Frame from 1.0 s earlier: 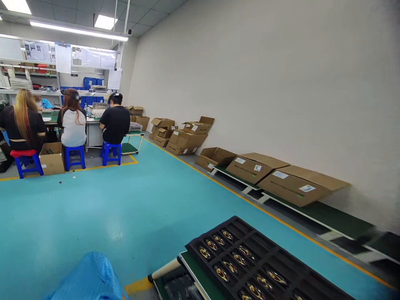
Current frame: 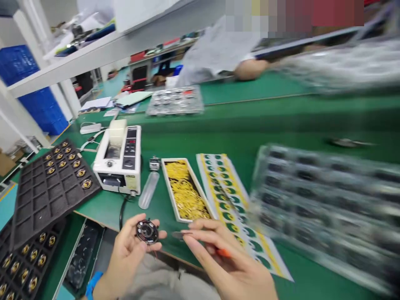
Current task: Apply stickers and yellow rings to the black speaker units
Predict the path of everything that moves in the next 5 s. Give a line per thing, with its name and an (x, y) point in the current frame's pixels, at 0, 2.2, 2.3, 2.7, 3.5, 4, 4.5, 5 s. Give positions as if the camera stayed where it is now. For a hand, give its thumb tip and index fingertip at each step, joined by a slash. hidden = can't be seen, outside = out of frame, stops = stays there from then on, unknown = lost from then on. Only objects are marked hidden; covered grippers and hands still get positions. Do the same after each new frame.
black round speaker unit: (147, 232) (202, 250) (200, 245) (200, 240) (201, 237) (198, 238) (194, 235) (191, 237)
orange stick tool: (220, 252) hidden (288, 246) (239, 244) (234, 250) (228, 249) (222, 250) (221, 245)
small grey oval sticker: (177, 236) hidden (240, 244) (202, 241) (199, 238) (197, 236) hidden hidden
left hand: (148, 241)/(146, 216) (210, 270)/(208, 235) (210, 263)/(207, 230) (208, 259)/(204, 220) (213, 258)/(205, 219) (208, 247)/(200, 227) (200, 232)/(196, 228) (194, 231)/(190, 231)

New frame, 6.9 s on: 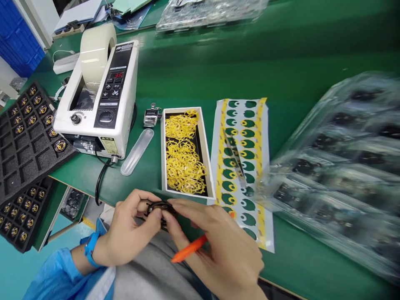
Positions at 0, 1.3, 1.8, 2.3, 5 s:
black round speaker unit: (160, 211) (153, 206) (168, 208) (185, 210) hidden
orange stick tool: (200, 242) (196, 226) (212, 224) (229, 223) hidden
black round speaker unit: (19, 129) (19, 129) (19, 129) (19, 129) (18, 143)
piece of clear tape: (86, 146) (86, 146) (91, 155) (113, 168) hidden
left hand: (162, 210)/(160, 205) (148, 213)/(170, 199) (81, 147)/(93, 160) (125, 180)/(124, 199) (25, 132)/(21, 132)
right hand: (172, 215)/(170, 211) (162, 211)/(165, 232) unknown

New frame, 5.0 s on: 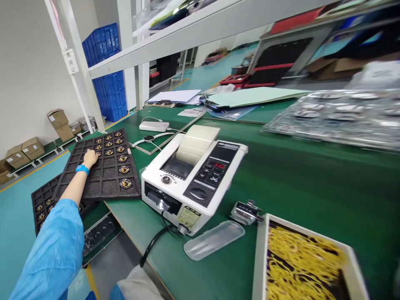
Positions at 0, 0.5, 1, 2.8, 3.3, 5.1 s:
black round speaker unit: (97, 155) (130, 186) (262, 294) outside outside outside
left hand: (104, 150)/(100, 147) (124, 179)/(127, 171) (221, 285)/(242, 275) outside outside outside

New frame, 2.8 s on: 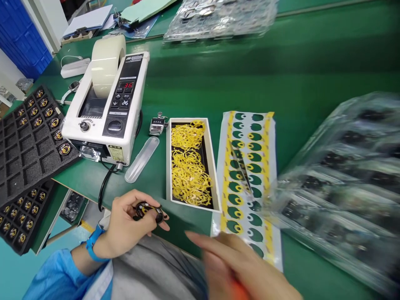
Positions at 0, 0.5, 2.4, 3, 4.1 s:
orange stick tool: (238, 289) (184, 232) hidden (241, 262) (216, 218)
black round speaker unit: (149, 212) (157, 215) (168, 205) (164, 206) (171, 215)
small grey oval sticker: hidden hidden hidden (184, 228) (170, 216)
left hand: (162, 211)/(158, 207) (157, 222)/(174, 201) (180, 222)/(183, 207) (184, 230)/(187, 234) (164, 228)/(173, 197)
right hand: (181, 243)/(169, 232) (171, 211)/(166, 213) unknown

